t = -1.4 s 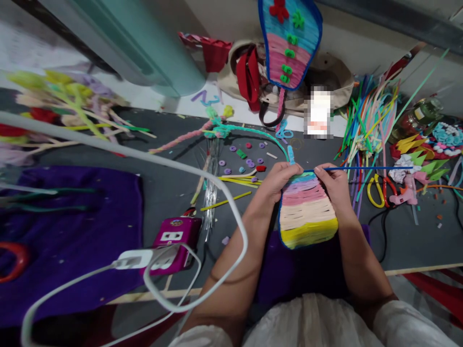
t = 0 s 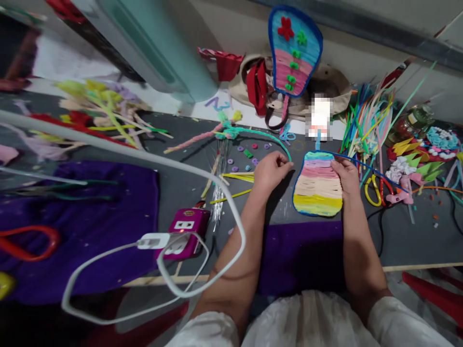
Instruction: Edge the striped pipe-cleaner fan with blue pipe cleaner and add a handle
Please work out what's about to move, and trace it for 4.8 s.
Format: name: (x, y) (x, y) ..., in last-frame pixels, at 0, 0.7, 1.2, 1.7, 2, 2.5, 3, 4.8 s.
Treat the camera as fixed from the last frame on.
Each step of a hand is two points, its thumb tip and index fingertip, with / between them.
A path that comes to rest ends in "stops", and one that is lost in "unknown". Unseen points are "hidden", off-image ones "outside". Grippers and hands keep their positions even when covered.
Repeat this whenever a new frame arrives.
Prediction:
striped pipe-cleaner fan with blue edging: (318, 184) (306, 188) (317, 187) (312, 190) (312, 185) (315, 183) (313, 190) (314, 186)
left hand: (293, 165)/(287, 165) (263, 162)/(263, 158) (304, 145)/(299, 147) (315, 157)/(309, 157) (309, 152)/(304, 152) (284, 141)/(286, 151) (294, 156)/(297, 152) (294, 156)/(297, 151)
right hand: (330, 162)/(332, 159) (316, 164)/(320, 161) (325, 164)/(328, 160) (321, 165)/(319, 161) (326, 159)/(322, 158) (326, 164)/(323, 165) (320, 166)/(317, 168) (327, 156)/(326, 153)

